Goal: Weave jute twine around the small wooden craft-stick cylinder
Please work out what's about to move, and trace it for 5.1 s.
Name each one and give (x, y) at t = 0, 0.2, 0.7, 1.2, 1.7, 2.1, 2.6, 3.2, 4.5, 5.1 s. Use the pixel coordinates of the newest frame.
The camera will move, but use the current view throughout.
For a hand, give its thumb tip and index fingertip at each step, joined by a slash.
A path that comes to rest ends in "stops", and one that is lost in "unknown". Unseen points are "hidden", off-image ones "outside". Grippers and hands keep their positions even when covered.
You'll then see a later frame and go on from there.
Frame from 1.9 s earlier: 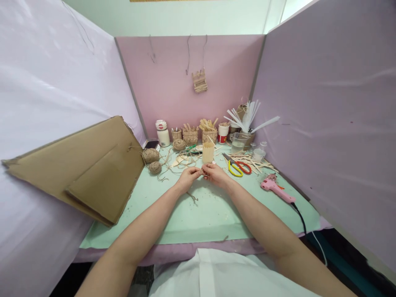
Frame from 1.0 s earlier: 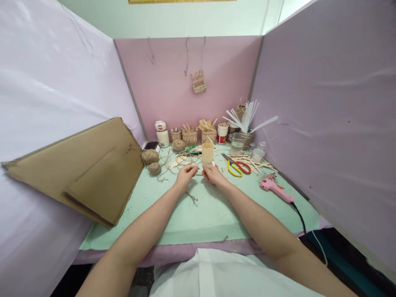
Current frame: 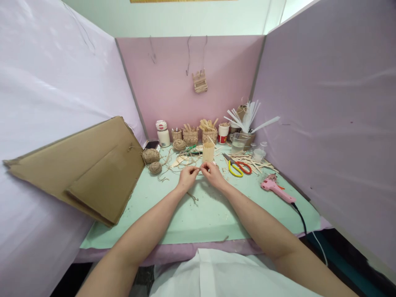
left hand: (199, 169)/(201, 171) (199, 169)/(200, 171) (199, 170)/(201, 171) (199, 171)/(202, 172) (199, 170)/(201, 171) (198, 170)/(201, 170) (198, 170)/(199, 168) (199, 170)/(200, 172) (198, 171)/(199, 171) (198, 170)/(194, 165)

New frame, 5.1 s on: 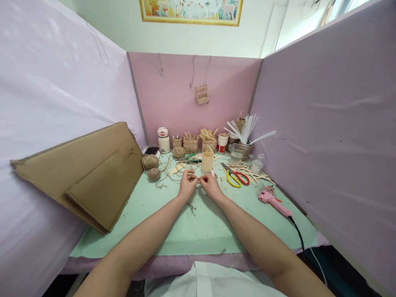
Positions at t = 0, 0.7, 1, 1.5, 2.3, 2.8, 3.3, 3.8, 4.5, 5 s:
left hand: (197, 179)/(194, 173) (198, 178)/(193, 173) (198, 177)/(193, 172) (200, 177)/(195, 171) (198, 176)/(192, 172) (198, 180)/(195, 174) (201, 180)/(195, 176) (199, 178)/(194, 173) (201, 181)/(198, 173) (180, 167)/(176, 163)
right hand: (201, 179)/(200, 183) (202, 177)/(201, 179) (201, 178)/(200, 179) (202, 177)/(200, 179) (200, 177)/(200, 179) (201, 175)/(201, 179) (204, 172)/(204, 175) (200, 174)/(198, 177) (202, 172)/(201, 179) (204, 171)/(204, 174)

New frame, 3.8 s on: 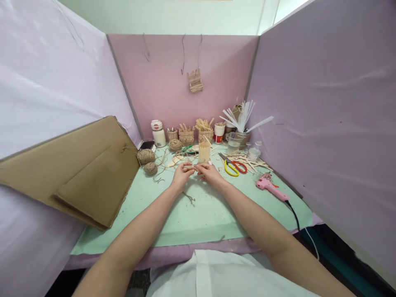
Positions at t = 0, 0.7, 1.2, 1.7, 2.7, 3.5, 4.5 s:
small ball of jute twine: (150, 168) (150, 168) (150, 168) (152, 164) (155, 155) (180, 164) (155, 160)
long jute twine strand: (194, 168) (199, 170) (197, 164) (215, 156) hidden (209, 156) (220, 156)
left hand: (196, 170)/(191, 165) (198, 172)/(195, 165) (176, 160)/(172, 156) unknown
right hand: (196, 166)/(195, 168) (199, 163)/(198, 170) (200, 163)/(201, 165) (224, 148)/(224, 150) unknown

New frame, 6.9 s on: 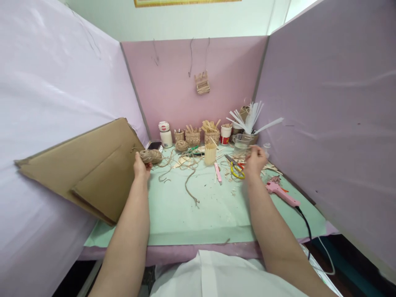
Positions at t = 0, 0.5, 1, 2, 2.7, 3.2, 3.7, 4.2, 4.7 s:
small ball of jute twine: (145, 157) (191, 164) hidden hidden (161, 166) stops
long jute twine strand: (222, 170) (202, 176) (204, 169) (207, 169) (200, 167) (199, 170) (207, 166) (201, 172) (200, 172)
left hand: (138, 152)/(146, 154) (184, 156)/(193, 161) unknown

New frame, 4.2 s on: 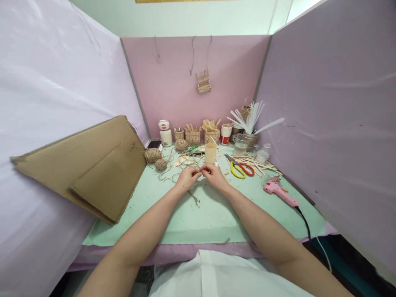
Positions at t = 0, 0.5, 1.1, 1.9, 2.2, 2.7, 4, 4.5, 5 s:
left hand: (202, 172)/(200, 176) (201, 173)/(200, 174) (203, 171)/(203, 170) stops

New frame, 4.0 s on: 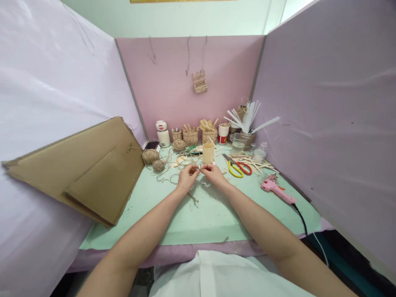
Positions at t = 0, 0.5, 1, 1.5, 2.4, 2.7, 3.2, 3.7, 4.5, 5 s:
left hand: (199, 171)/(199, 168) (198, 170)/(199, 171) (198, 171)/(199, 171) (197, 171)/(198, 171) (199, 171)/(198, 171) (197, 172)/(198, 169) (197, 171)/(196, 164) (198, 169)/(194, 162) (198, 170)/(194, 158) (199, 171)/(199, 160)

